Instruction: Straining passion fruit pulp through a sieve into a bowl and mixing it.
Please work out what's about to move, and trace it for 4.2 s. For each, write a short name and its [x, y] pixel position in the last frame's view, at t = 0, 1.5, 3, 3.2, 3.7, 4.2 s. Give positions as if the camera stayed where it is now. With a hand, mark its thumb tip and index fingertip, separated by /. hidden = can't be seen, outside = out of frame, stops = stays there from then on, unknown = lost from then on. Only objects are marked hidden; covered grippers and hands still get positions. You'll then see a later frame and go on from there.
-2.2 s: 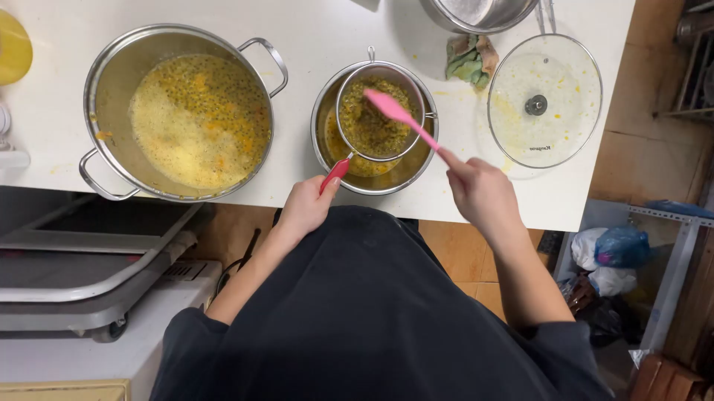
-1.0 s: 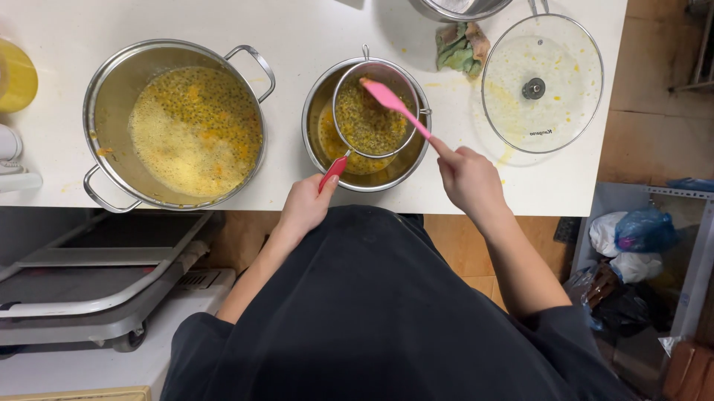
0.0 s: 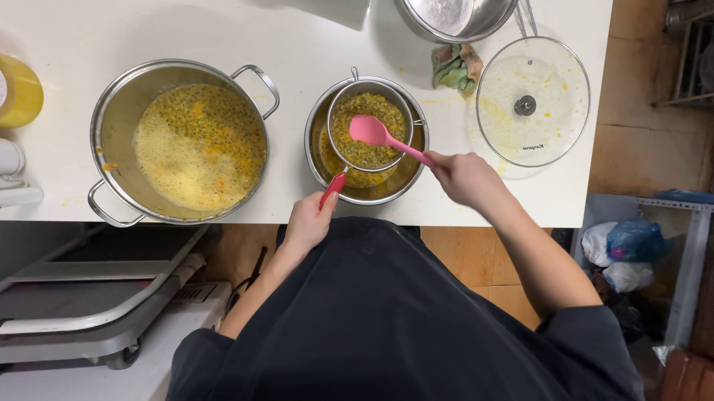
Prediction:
pink silicone spatula: [395, 144] [402, 130] [396, 159] [416, 129] [424, 126] [408, 168]
right hand: [434, 167]/[425, 155] [437, 173]/[435, 154] [441, 195]/[426, 171] [456, 176]/[447, 152] [462, 175]/[456, 151] [435, 189]/[423, 179]

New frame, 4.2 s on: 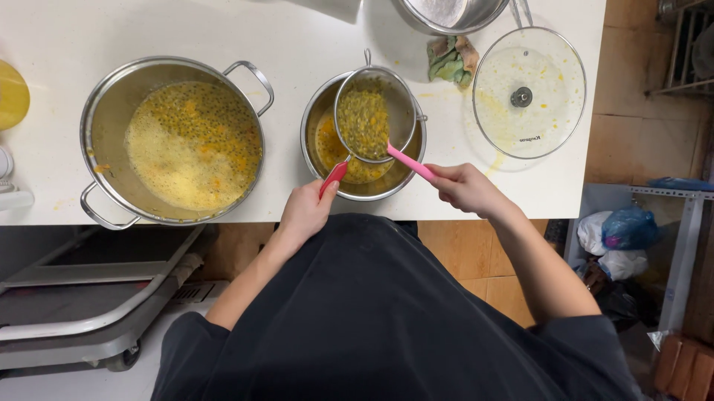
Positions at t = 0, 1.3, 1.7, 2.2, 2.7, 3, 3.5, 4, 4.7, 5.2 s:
pink silicone spatula: [404, 159] [403, 141] [409, 134] [419, 130] [379, 137] [401, 134] [396, 145] [402, 137] [412, 139] [399, 134]
left hand: [336, 181]/[328, 196] [333, 187]/[326, 206] [334, 185]/[330, 205] [338, 176]/[331, 173] [341, 171]/[332, 173] [341, 171]/[330, 177] [339, 173]/[331, 175] [339, 175]/[329, 180] [336, 169]/[328, 172] [336, 170]/[331, 178]
right hand: [431, 180]/[420, 170] [447, 176]/[437, 164] [443, 178]/[440, 154] [444, 178]/[444, 154] [410, 174]/[397, 152] [443, 176]/[430, 152] [437, 183]/[424, 160] [448, 165]/[424, 146] [461, 169]/[436, 148] [447, 164]/[420, 143]

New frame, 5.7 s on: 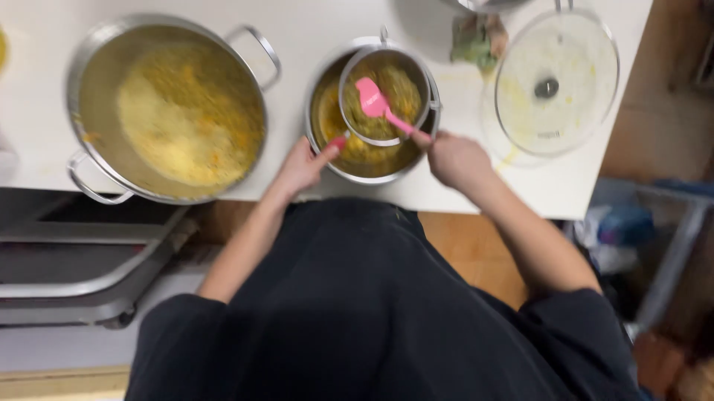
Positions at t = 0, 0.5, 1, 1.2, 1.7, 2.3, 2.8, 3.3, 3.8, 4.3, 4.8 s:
pink silicone spatula: [390, 116] [390, 115] [391, 106] [394, 109] [402, 117] [402, 117] [402, 117] [402, 117] [402, 117] [422, 113] [413, 139]
right hand: [438, 149]/[412, 131] [431, 148]/[414, 129] [431, 144]/[417, 125] [433, 167]/[424, 137] [401, 221]/[392, 214] [406, 215]/[399, 213] [408, 209]/[404, 209] unknown

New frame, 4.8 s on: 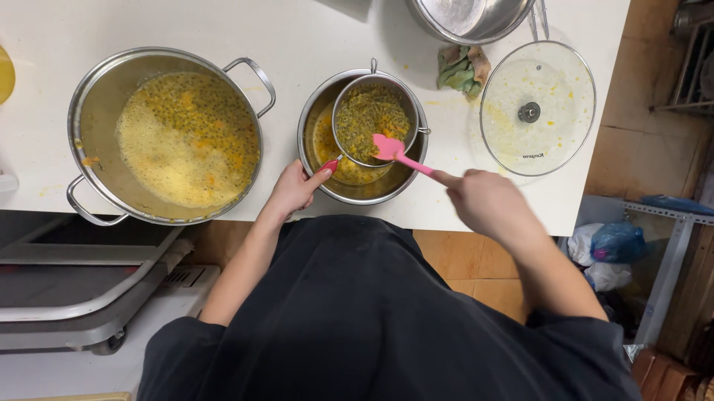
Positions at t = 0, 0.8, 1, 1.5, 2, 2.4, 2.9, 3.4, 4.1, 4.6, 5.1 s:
pink silicone spatula: [406, 160] [398, 144] [384, 147] [399, 154] [393, 156] [385, 137] [378, 140] [379, 141] [411, 144] [407, 150] [397, 150]
right hand: [448, 192]/[428, 170] [426, 179]/[418, 160] [412, 176]/[400, 158] [437, 186]/[422, 166] [435, 188]/[420, 170] [419, 173]/[408, 155] [418, 173]/[407, 158] [420, 172]/[407, 156] [452, 164]/[436, 152] [450, 172]/[434, 158] [437, 177]/[424, 162]

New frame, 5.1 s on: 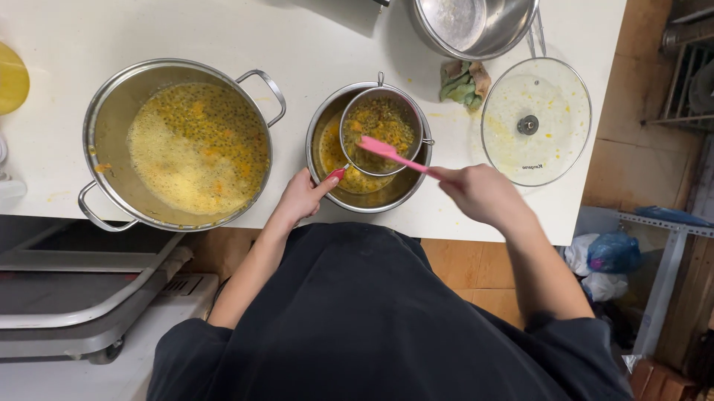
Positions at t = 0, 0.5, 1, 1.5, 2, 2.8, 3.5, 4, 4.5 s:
pink silicone spatula: [402, 160] [394, 153] [418, 156] [401, 166] [409, 162] [411, 123] [413, 103] [428, 153] [396, 181]
right hand: [440, 187]/[428, 172] [429, 182]/[420, 167] [452, 186]/[443, 170] [433, 193]/[419, 182] [446, 195]/[430, 175] [453, 156]/[445, 143] [481, 121]/[455, 103] [462, 172]/[455, 164] [419, 195]/[405, 197]

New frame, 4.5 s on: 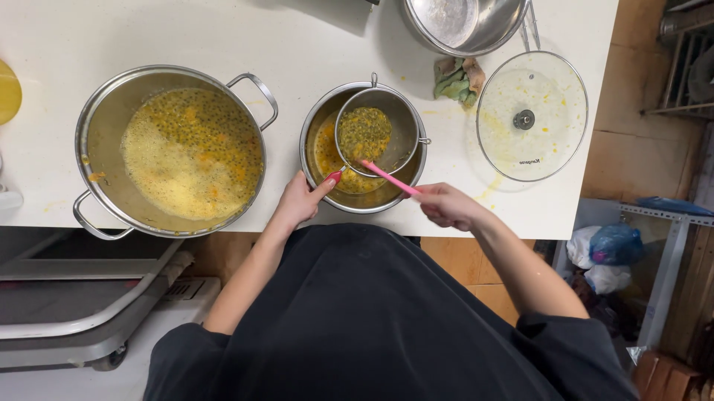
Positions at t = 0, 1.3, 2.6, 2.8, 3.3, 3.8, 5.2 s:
pink silicone spatula: [393, 180] [427, 151] [405, 155] [419, 149] [400, 164] [409, 166] [395, 159]
right hand: [416, 194]/[403, 196] [463, 195]/[454, 168] [434, 178]/[437, 177] [454, 179]/[454, 172] [452, 199]/[432, 176] [434, 183]/[428, 174] [433, 196]/[421, 175]

